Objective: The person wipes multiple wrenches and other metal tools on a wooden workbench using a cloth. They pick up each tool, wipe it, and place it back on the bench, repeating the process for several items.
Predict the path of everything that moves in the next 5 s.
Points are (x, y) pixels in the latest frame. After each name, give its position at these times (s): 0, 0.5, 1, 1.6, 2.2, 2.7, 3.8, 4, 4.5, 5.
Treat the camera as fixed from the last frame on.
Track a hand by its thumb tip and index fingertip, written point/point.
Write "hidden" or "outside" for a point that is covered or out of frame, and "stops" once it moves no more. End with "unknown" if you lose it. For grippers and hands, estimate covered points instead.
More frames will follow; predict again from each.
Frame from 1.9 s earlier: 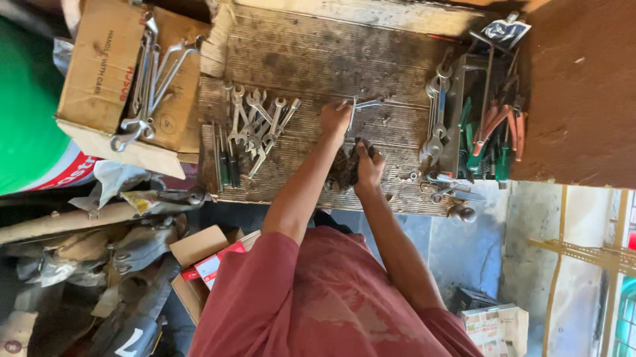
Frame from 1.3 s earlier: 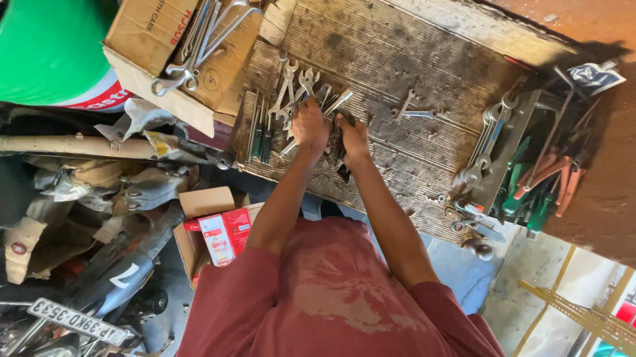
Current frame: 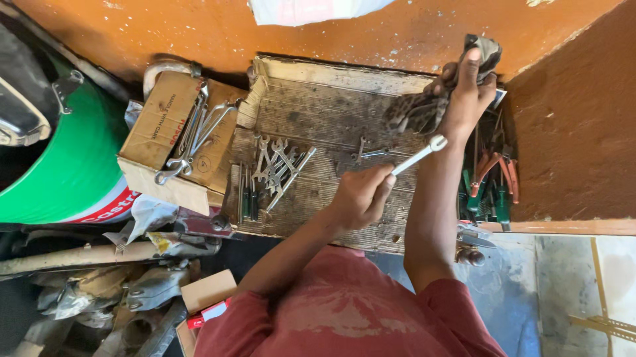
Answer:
dirty dark cloth: (442, 89) (375, 87) (368, 132) (384, 149) (415, 156) (392, 168) (351, 62) (390, 61) (336, 121) (322, 149)
silver open-end wrench: (413, 160) (391, 82) (349, 134) (329, 86) (353, 155) (355, 155) (355, 155) (355, 155) hidden hidden
silver open-end wrench: hidden hidden hidden hidden hidden hidden (339, 129) (319, 120) (335, 107) (303, 127)
left hand: (392, 176)/(393, 168) (379, 143)/(379, 115) (365, 95)/(359, 92) (310, 80)/(306, 68) (350, 145)/(346, 143) (303, 170)/(285, 168) (336, 163)/(340, 147) (324, 151)/(329, 139) (312, 158)/(313, 137) (303, 97)/(300, 99)
right hand: (479, 53)/(469, 61) (375, 103)/(411, 60) (355, 131)/(353, 126) (378, 134)/(388, 110) (429, 134)/(438, 124) (405, 145)/(403, 149) (346, 48)/outside (374, 44)/(403, 33) (323, 119)/(330, 93) (319, 158)/(320, 124)

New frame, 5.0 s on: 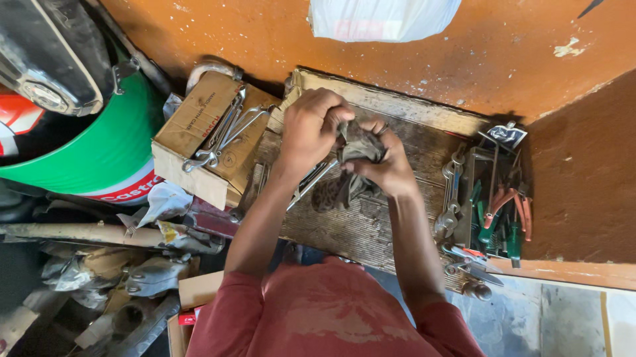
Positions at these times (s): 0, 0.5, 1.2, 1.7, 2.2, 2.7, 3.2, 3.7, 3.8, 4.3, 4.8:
dirty dark cloth: (353, 157) (363, 159) (415, 141) (455, 149) (432, 167) (376, 168) (362, 134) (377, 103) (384, 105) (413, 94) (329, 134)
silver open-end wrench: (340, 134) (331, 121) (402, 160) (391, 165) (380, 167) hidden hidden hidden hidden hidden hidden
silver open-end wrench: hidden hidden hidden hidden hidden hidden (333, 117) (360, 123) (361, 130) (361, 130) (326, 92)
left hand: (346, 106)/(343, 108) (315, 93)/(317, 83) (394, 172)/(399, 163) (381, 168)/(385, 164) (334, 178)/(326, 159) (307, 183)/(303, 176) (335, 141)/(335, 113) (356, 133)/(364, 107) (360, 142)/(363, 128) (363, 150)/(364, 124) (256, 107)/(326, 74)
right hand: (349, 165)/(355, 134) (368, 156)/(371, 151) (431, 133)/(431, 131) (454, 140)/(470, 139) (442, 147)/(454, 145) (379, 141)/(390, 137) (370, 113)/(372, 107) (367, 101)/(401, 67) (369, 94)/(408, 63) (434, 64)/(440, 67) (327, 154)/(324, 111)

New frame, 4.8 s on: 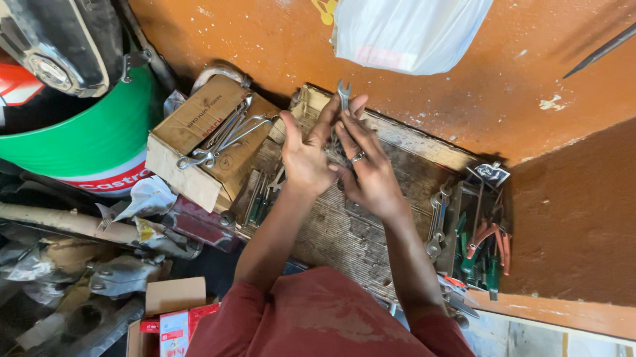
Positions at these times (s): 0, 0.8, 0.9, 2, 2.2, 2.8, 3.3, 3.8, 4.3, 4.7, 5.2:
dirty dark cloth: (340, 151) (396, 140) (374, 142) (423, 196) (419, 194) (390, 149) (404, 141) (444, 129) (358, 156) (395, 247) (376, 266)
silver open-end wrench: (344, 111) (350, 105) (367, 110) (372, 182) (372, 182) hidden hidden hidden hidden hidden hidden
short silver open-end wrench: hidden hidden hidden hidden hidden (364, 124) (387, 157) (388, 159) (374, 115) (366, 171) (381, 157)
left hand: (275, 115)/(343, 96) (336, 122)/(335, 113) (351, 127)/(354, 111) (351, 190)/(349, 175) (306, 188)/(307, 177) (354, 154)/(358, 127) (370, 181)/(387, 148) (366, 190)/(380, 156) (318, 124)/(366, 116) (363, 171)/(365, 170) (326, 192)/(324, 179)
right hand: (334, 169)/(339, 128) (397, 129)/(421, 113) (387, 135)/(415, 111) (447, 165)/(466, 153) (432, 166)/(448, 151) (387, 143)/(410, 120) (406, 127)/(453, 104) (448, 109)/(465, 116) (352, 165)/(362, 136) (376, 220)/(376, 206) (368, 242)/(371, 231)

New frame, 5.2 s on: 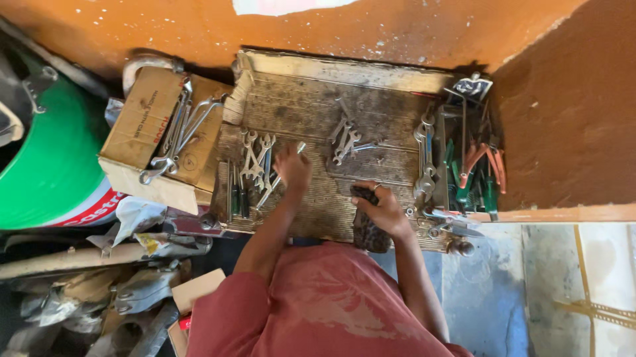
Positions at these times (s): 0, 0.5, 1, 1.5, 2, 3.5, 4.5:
dirty dark cloth: (368, 220) (337, 195) (331, 145) (333, 96) (375, 75) (318, 202) (352, 98)
large silver open-end wrench: hidden (263, 148) (283, 135) (331, 148) (314, 124) (318, 137) (318, 137)
silver open-end wrench: hidden hidden (251, 167) (251, 167) (251, 167) (267, 155) (334, 165)
left hand: (303, 156)/(296, 143) (268, 168)/(261, 160) (289, 148)/(285, 133) (336, 171)/(332, 131) (313, 163)/(307, 118) (270, 170)/(258, 158) (334, 192)/(337, 145)
right hand: (353, 200)/(354, 186) (329, 182)/(329, 160) (357, 120)/(341, 116) (327, 94)/(352, 56) (386, 53)/(406, 29) (312, 186)/(310, 173) (349, 72)/(359, 69)

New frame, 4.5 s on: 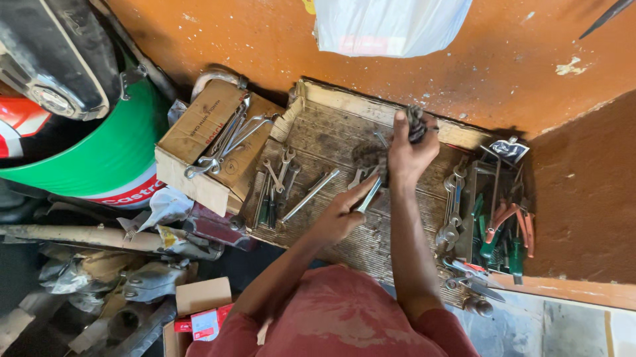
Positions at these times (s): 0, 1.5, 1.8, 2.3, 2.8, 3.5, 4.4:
dirty dark cloth: (397, 139) (379, 197) (393, 186) (407, 208) (376, 208) (388, 169) (373, 199)
silver open-end wrench: (370, 195) (372, 174) (382, 179) (363, 169) stops
long steel socket extension bar: (310, 195) (310, 195) (310, 195) (310, 195) (317, 186) (340, 200) (321, 142)
left hand: (365, 220)/(376, 178) (366, 169)/(387, 164) (392, 199)/(390, 185) (354, 185)/(354, 169) (318, 205)/(312, 195) (339, 221)/(350, 198) (287, 179)/(277, 175)
right hand: (400, 115)/(409, 115) (386, 152)/(395, 135) (411, 137)/(408, 143) (433, 170)/(433, 184) (395, 168)/(396, 185) (396, 146)/(413, 147) (383, 173)/(388, 175)

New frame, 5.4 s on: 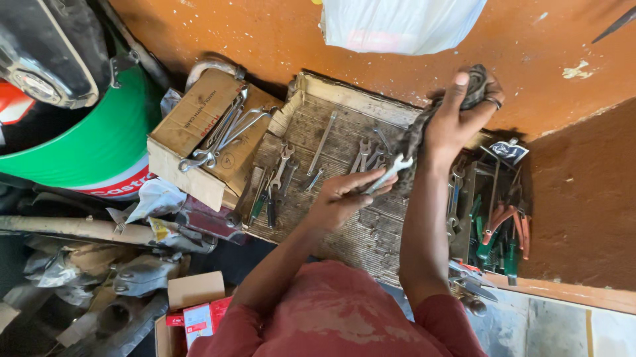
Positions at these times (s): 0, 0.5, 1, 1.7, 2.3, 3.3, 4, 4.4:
dirty dark cloth: (447, 104) (351, 139) (386, 233) (357, 227) (361, 156) (402, 157) (366, 204) (365, 246)
slim silver wrench: (385, 177) (373, 114) (373, 158) hidden hidden hidden hidden hidden
black open-end wrench: (288, 178) (288, 178) (288, 178) (294, 175) (344, 130) (367, 172) (359, 165) (364, 155)
left hand: (372, 199)/(386, 165) (291, 125)/(365, 102) (374, 154)/(374, 140) (299, 182)/(289, 173) (314, 122)/(347, 104) (364, 168)/(367, 143) (343, 145)/(354, 145) (367, 142)/(361, 136)
right hand: (467, 73)/(482, 70) (336, 160)/(362, 116) (380, 214)/(376, 197) (362, 204)/(356, 191) (363, 153)/(363, 125) (412, 127)/(422, 103) (365, 207)/(361, 188) (360, 244)/(351, 229)

